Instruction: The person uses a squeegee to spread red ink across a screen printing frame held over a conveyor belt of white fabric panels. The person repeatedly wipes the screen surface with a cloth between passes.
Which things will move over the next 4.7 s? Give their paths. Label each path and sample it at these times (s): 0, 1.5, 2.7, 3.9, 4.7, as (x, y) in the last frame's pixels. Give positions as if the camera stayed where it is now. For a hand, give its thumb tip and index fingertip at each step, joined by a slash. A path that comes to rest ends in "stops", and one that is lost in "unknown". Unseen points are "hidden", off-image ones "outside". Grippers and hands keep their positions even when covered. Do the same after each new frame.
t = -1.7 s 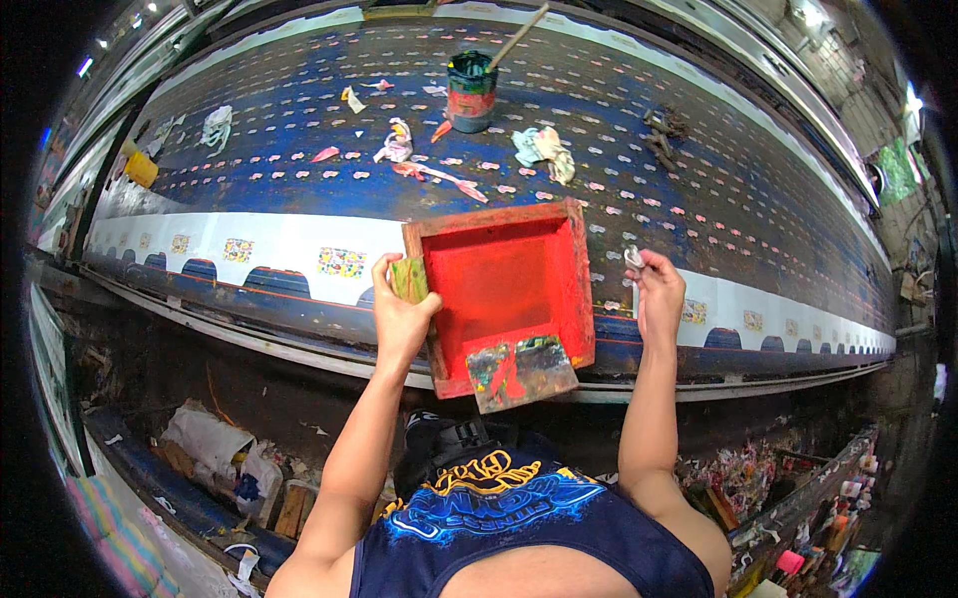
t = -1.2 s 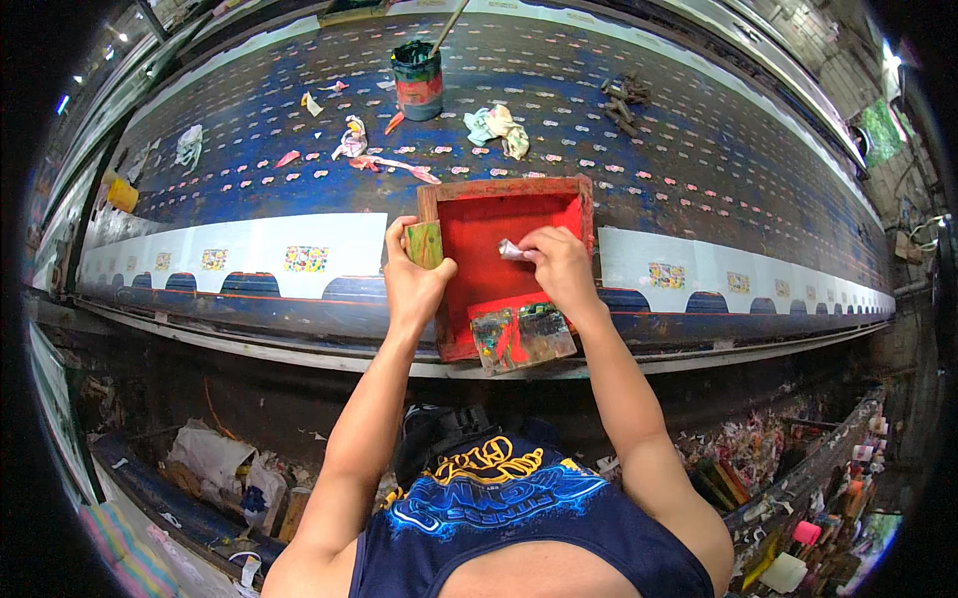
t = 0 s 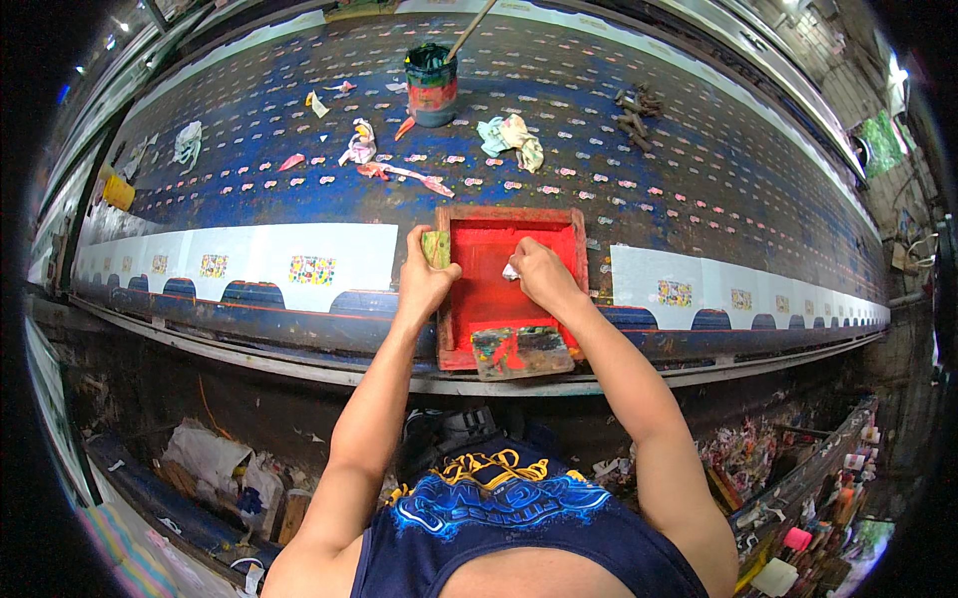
small white wiping cloth: (510, 271) (503, 272) (531, 279) (487, 257) (506, 265)
right hand: (521, 270)/(518, 269) (505, 284)/(502, 279) (536, 281)/(534, 277) (491, 266)/(488, 262) (502, 271)/(504, 266)

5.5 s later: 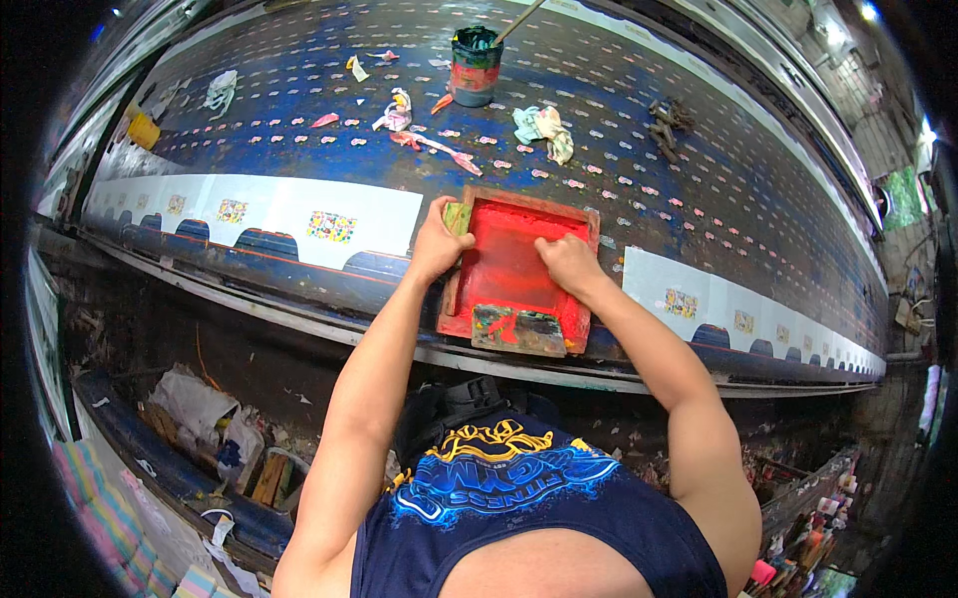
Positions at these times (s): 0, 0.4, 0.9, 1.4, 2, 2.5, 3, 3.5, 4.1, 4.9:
small white wiping cloth: (542, 248) (519, 238) (515, 236) (506, 246) (529, 259) (523, 259) (522, 255) (516, 244) (512, 250) (538, 255)
right hand: (546, 254)/(546, 251) (523, 246)/(524, 243) (521, 245)/(519, 241) (512, 258)/(510, 253) (535, 256)/(530, 241) (527, 257)/(521, 254) (528, 257)/(519, 250) (516, 252)/(510, 248) (519, 259)/(518, 259) (541, 261)/(545, 262)

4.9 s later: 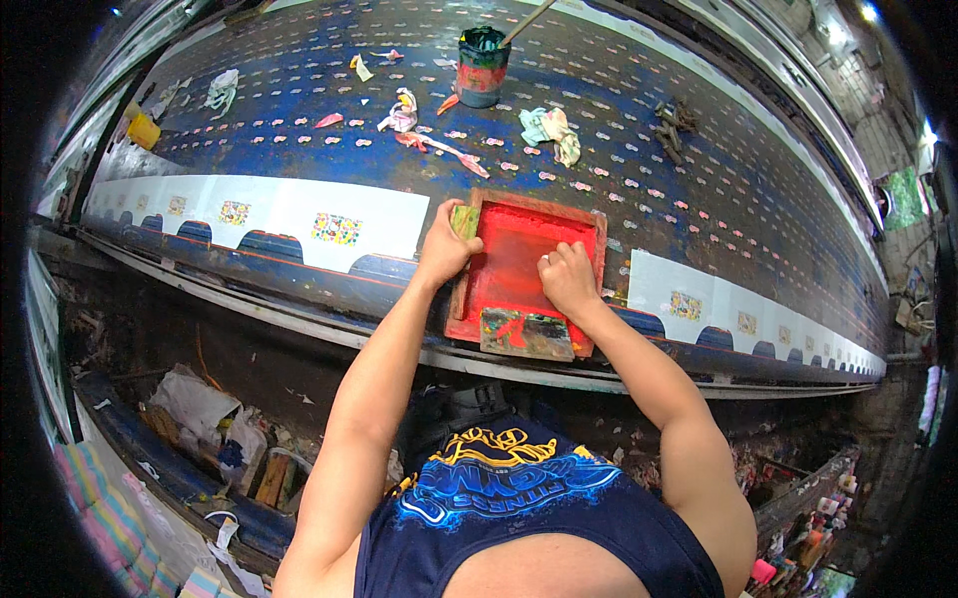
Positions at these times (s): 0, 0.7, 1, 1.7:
small white wiping cloth: (545, 260) (525, 244) (503, 266) (541, 265)
right hand: (548, 267)/(552, 267) (525, 253)/(529, 253) (507, 271)/(510, 272) (546, 268)/(548, 267)

